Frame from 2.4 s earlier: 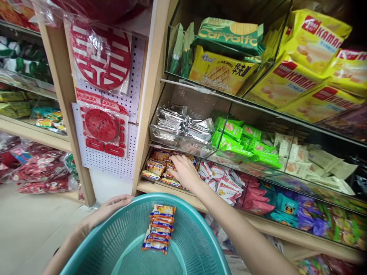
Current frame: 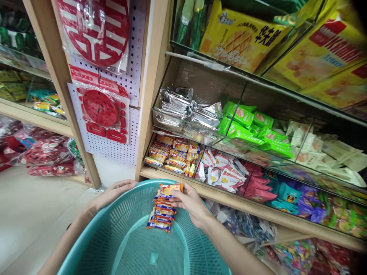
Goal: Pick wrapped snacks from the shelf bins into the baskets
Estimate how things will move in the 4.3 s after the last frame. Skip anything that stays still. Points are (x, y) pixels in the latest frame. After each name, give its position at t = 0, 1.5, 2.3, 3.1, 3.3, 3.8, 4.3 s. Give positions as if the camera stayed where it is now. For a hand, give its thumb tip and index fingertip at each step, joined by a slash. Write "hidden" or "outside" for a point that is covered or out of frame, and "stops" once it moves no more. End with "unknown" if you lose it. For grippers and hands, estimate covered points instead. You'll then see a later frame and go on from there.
orange and blue wrapped snack bar: (171, 189) (168, 192) (176, 195) stops
left hand: (137, 185)/(139, 188) (137, 185)/(139, 188) (153, 193)/(152, 191) (169, 200)/(175, 193) (174, 192)/(176, 187) (176, 164)/(181, 161) (176, 162)/(179, 159)
right hand: (171, 190)/(174, 187) (167, 200)/(172, 188) (149, 265)/(148, 240) (149, 271)/(147, 235) (149, 272)/(147, 238) outside/(148, 244) outside/(150, 245)

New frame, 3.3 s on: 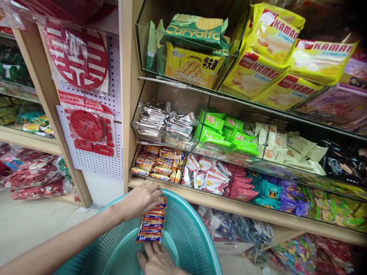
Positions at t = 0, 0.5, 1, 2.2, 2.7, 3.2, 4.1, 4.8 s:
orange and blue wrapped snack bar: hidden hidden hidden hidden hidden (171, 153) (152, 211) (155, 197)
left hand: (160, 200)/(163, 195) (162, 172)/(167, 169) (162, 170)/(165, 168) (147, 154)/(149, 154) (171, 157)/(168, 157) (175, 150)/(172, 150) (153, 221)/(151, 206) (152, 198)/(153, 194)
right hand: outside/(138, 254) outside/(139, 261) outside/(141, 261) unknown

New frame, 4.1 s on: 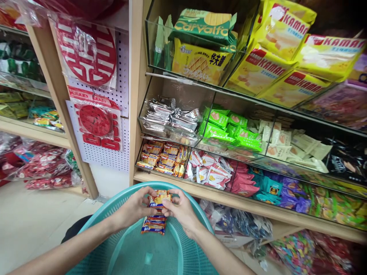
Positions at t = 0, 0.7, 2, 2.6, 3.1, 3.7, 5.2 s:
orange and blue wrapped snack bar: (159, 199) (161, 187) (169, 187) stops
white and red snack packet: hidden hidden hidden hidden (201, 156) (202, 161) (169, 185)
left hand: (158, 211)/(155, 198) (156, 191)/(158, 187) (169, 190)/(169, 185) (173, 203)/(178, 201) (186, 201)/(191, 198) (192, 193)/(196, 192) (172, 182)/(174, 182)
right hand: (162, 199)/(168, 192) (162, 191)/(165, 188) (199, 161)/(202, 154) (197, 158)/(197, 152) (200, 156)/(202, 153) (206, 162)/(211, 157) (200, 169)/(204, 162)

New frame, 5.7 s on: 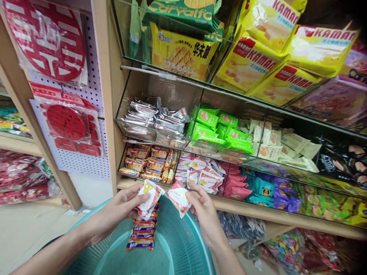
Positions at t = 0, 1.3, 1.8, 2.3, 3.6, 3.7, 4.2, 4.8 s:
white and red snack packet: (148, 199) (155, 224) (155, 264) outside (148, 273) (147, 274) (147, 269) (146, 261)
white and red snack packet: (180, 198) (158, 234) (156, 273) outside hidden hidden hidden hidden
left hand: (151, 194)/(157, 189) (156, 220)/(159, 201) (142, 268)/(165, 231) outside/(149, 263) (150, 271)/(156, 260) (149, 272)/(158, 259) (162, 269)/(179, 242) (186, 201)/(192, 193)
right hand: (188, 191)/(189, 183) (160, 215)/(157, 214) (148, 242)/(149, 231) (165, 260)/(172, 230) (175, 254)/(174, 235) (175, 253)/(174, 236) (182, 244)/(179, 229) (208, 180)/(204, 168)

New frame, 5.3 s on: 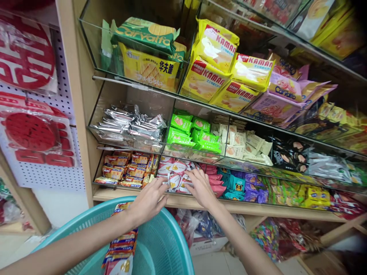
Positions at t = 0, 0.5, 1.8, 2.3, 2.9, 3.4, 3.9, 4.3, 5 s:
white and red snack packet: hidden (191, 180) (178, 202) (170, 207) (150, 227) (146, 234) (137, 249) (126, 261) (111, 262)
white and red snack packet: hidden (179, 167) (179, 167) (168, 174) (157, 195) (147, 215) (135, 236) (126, 254) (111, 256)
left hand: (166, 194)/(171, 190) (177, 173)/(175, 166) (176, 172)/(179, 169) (167, 178)/(169, 171) (157, 223)/(164, 201) (148, 217)/(153, 197) (126, 254)/(143, 227) outside/(134, 246) outside/(124, 233)
right hand: (187, 184)/(184, 173) (193, 183)/(194, 179) (183, 199)/(180, 194) (183, 198)/(174, 196) (166, 212)/(157, 208) (155, 222)/(150, 222) (134, 244)/(139, 242) (117, 271)/(128, 256) (160, 229)/(164, 222)

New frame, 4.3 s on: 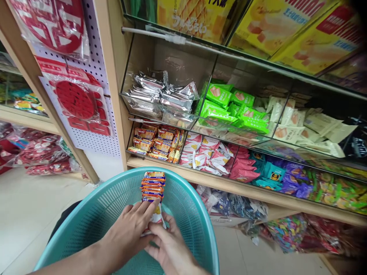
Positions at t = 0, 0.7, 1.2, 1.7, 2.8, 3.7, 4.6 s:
white and red snack packet: (156, 215) (144, 212) (152, 223) (151, 217) (148, 213) stops
white and red snack packet: (156, 210) (144, 209) (153, 216) (152, 214) (148, 211) stops
white and red snack packet: hidden hidden hidden hidden (219, 161) (223, 163) (183, 181)
white and red snack packet: hidden hidden hidden hidden (203, 157) (203, 152) (155, 164)
left hand: (147, 231)/(161, 205) (138, 220)/(153, 194) (143, 228)/(162, 207) (145, 231)/(156, 200) (202, 164)/(208, 154) (202, 150)/(200, 147) (153, 167)/(156, 162)
right hand: (150, 221)/(158, 212) (186, 198)/(187, 193) (176, 208)/(178, 202) (158, 225)/(159, 210) (218, 169)/(221, 159) (228, 166)/(228, 160) (186, 184)/(188, 175)

